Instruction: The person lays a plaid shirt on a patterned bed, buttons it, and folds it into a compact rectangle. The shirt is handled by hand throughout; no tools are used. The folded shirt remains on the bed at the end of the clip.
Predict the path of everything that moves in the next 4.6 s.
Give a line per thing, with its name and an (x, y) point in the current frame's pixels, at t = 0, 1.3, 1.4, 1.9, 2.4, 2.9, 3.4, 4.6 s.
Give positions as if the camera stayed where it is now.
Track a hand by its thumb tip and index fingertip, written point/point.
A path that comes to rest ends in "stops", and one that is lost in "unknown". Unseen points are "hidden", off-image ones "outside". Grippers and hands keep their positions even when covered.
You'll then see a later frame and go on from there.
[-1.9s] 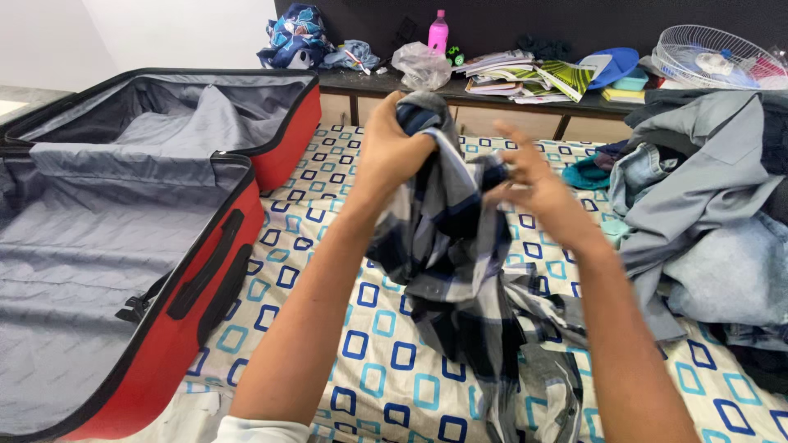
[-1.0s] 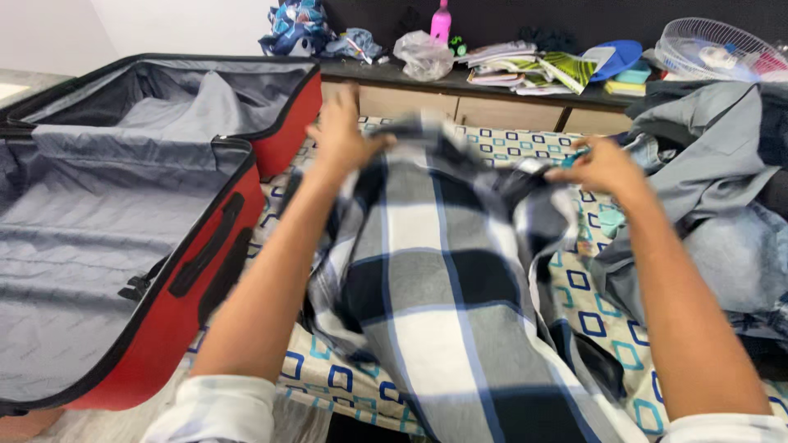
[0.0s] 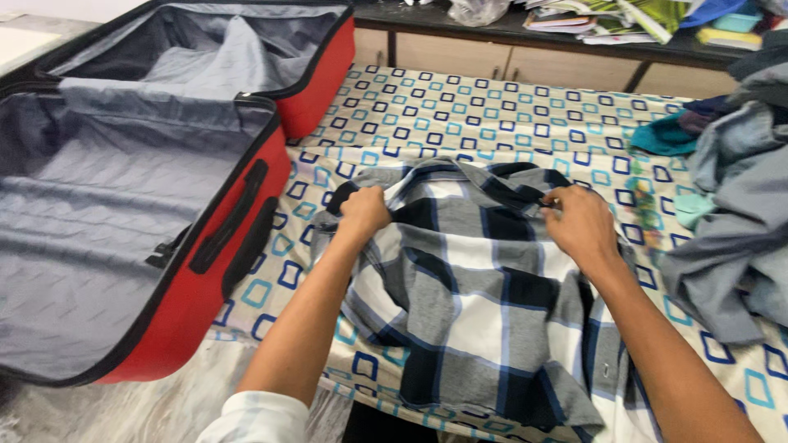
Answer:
black, white and grey plaid shirt: (474, 289) (485, 287) (494, 291) (505, 301) (517, 303) (520, 288) (519, 312) (488, 269)
left hand: (386, 212)/(377, 199) (389, 161)/(387, 165) (387, 164)/(374, 169) (393, 250)/(366, 262) (402, 226)/(404, 232) (325, 177)/(318, 167) (445, 233)/(418, 238) (412, 214)/(385, 176)
right hand: (543, 215)/(546, 202) (411, 200)/(445, 155) (423, 190)/(426, 165) (446, 217)/(466, 196) (436, 285)/(412, 245) (586, 195)/(579, 171) (504, 304)/(514, 267) (478, 182)/(468, 150)

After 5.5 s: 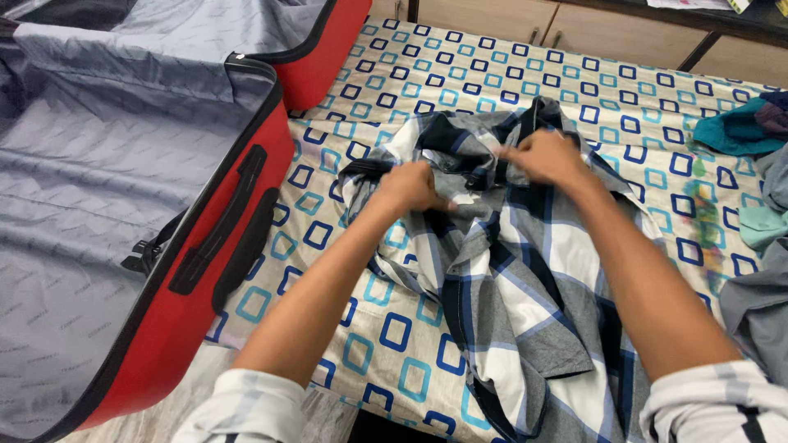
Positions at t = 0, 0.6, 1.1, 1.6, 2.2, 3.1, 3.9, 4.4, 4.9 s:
black, white and grey plaid shirt: (511, 258) (510, 290) (555, 342) (561, 369) (545, 350) (540, 308) (511, 275) (514, 275) (519, 287)
left hand: (449, 212)/(425, 197) (445, 236)/(422, 247) (477, 271)/(485, 261) (419, 245)/(419, 242) (344, 295)/(332, 284) (577, 251)/(565, 227) (525, 218)/(512, 188) (567, 233)/(547, 205) (562, 256)/(544, 212)
right hand: (495, 151)/(521, 164) (470, 206)/(469, 202) (495, 291)/(490, 270) (503, 329)/(473, 308) (485, 396)/(481, 334) (720, 250)/(706, 220) (613, 226)/(597, 212) (615, 254)/(602, 241) outside

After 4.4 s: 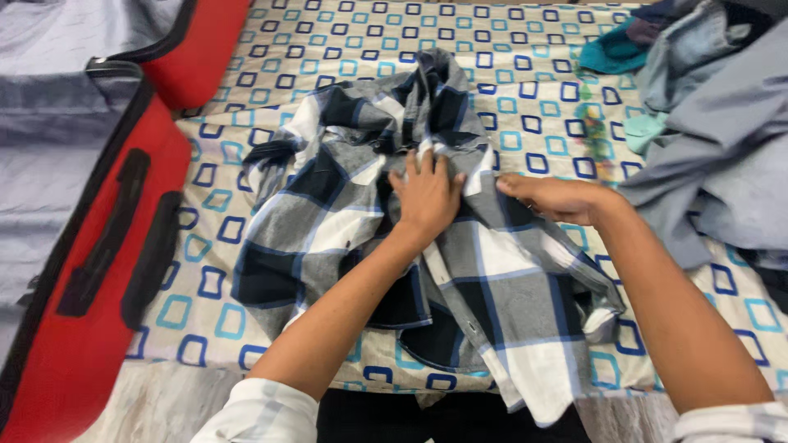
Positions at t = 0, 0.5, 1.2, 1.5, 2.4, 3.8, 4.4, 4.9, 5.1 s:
black, white and grey plaid shirt: (425, 228) (428, 236) (432, 235) (429, 264) (446, 270) (427, 272) (425, 247) (425, 224) (416, 211)
left hand: (461, 178)/(440, 156) (463, 201)/(441, 163) (447, 277)/(430, 195) (436, 304)/(438, 241) (283, 265)/(283, 255) (290, 303)/(250, 264) (328, 197)/(317, 177) (308, 154)/(262, 115) (274, 123)/(266, 110)
right hand: (501, 186)/(496, 180) (681, 127)/(689, 75) (553, 200)/(548, 182) (465, 275)/(470, 248) (310, 292)/(329, 300) (390, 295)/(395, 251) (367, 167)/(350, 138) (377, 113)/(368, 102) (360, 90)/(365, 86)

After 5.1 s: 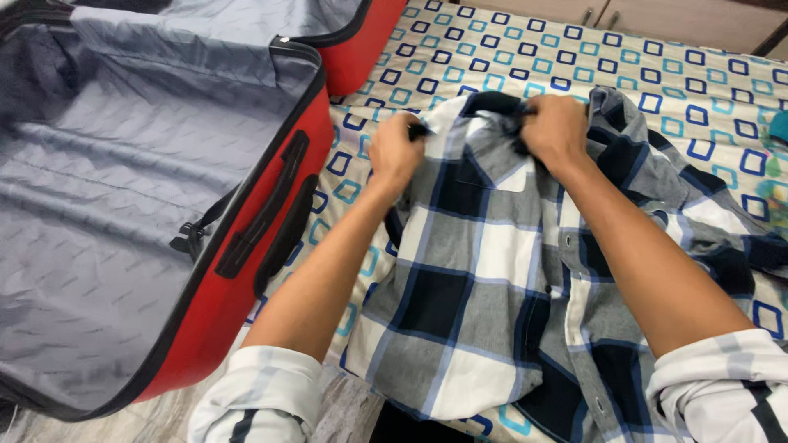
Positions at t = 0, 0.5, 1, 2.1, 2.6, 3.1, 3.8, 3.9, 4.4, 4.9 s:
black, white and grey plaid shirt: (548, 265) (550, 271) (544, 260) (557, 258) (550, 277) (542, 266) (548, 252) (547, 253) (557, 252) (557, 250)
left hand: (421, 136)/(416, 122) (453, 148)/(465, 138) (480, 153)/(487, 123) (542, 172)/(529, 145) (550, 202)/(547, 177) (542, 174)/(549, 142) (535, 178)/(526, 113) (536, 179)/(526, 113) (535, 176)/(539, 103) (523, 125)/(504, 101)
right hand: (519, 119)/(523, 114) (557, 150)/(528, 126) (547, 171)/(512, 136) (607, 143)/(658, 140) (686, 135)/(686, 123) (609, 145)/(612, 134) (679, 78)/(688, 73) (683, 72)/(692, 75) (638, 123)/(651, 104) (628, 123)/(642, 114)

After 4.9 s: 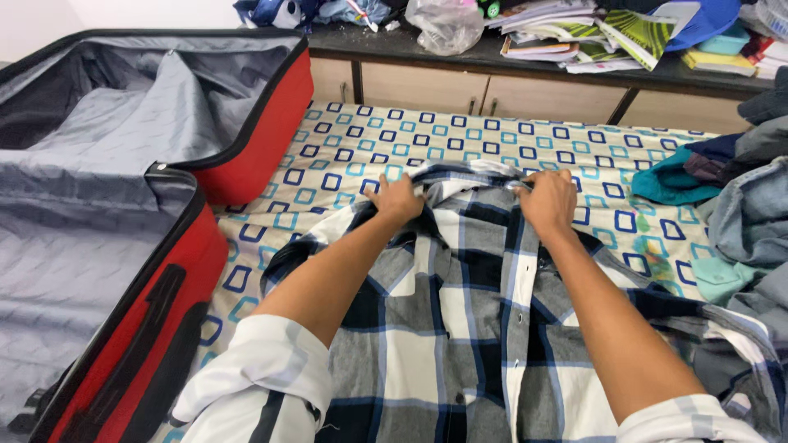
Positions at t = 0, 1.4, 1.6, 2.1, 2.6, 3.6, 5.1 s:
black, white and grey plaid shirt: (480, 322) (481, 324) (481, 322) (478, 319) (482, 324) (492, 393) outside
left hand: (425, 200)/(404, 179) (402, 170)/(394, 173) (409, 172)/(400, 175) (430, 163)/(406, 163) (418, 206)/(417, 195) (298, 339)/(278, 345) (362, 434)/(369, 413)
right hand: (515, 191)/(526, 181) (538, 178)/(542, 171) (540, 173)/(549, 168) (506, 173)/(523, 156) (484, 221)/(492, 198) (283, 405)/(302, 357) (444, 438)/(459, 407)

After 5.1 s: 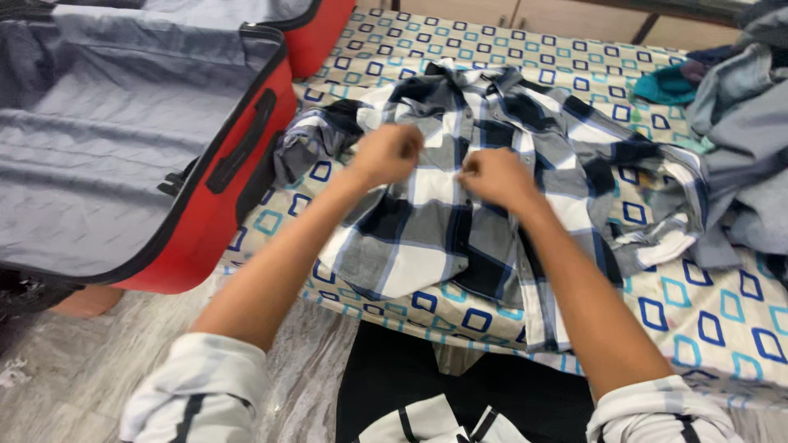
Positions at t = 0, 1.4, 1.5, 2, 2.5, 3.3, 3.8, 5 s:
left hand: (413, 158)/(418, 148) (440, 298)/(445, 272) (422, 310)/(448, 276) (449, 235)/(450, 234) (468, 198)/(461, 190) (463, 205)/(472, 196) (466, 193)/(475, 189) (453, 75)/(452, 67)
right hand: (459, 181)/(469, 173) (462, 300)/(445, 297) (467, 303)/(452, 297) (501, 217)/(510, 187) (496, 213)/(499, 204) (511, 201)/(509, 198) (506, 216)/(496, 198) (487, 89)/(484, 73)

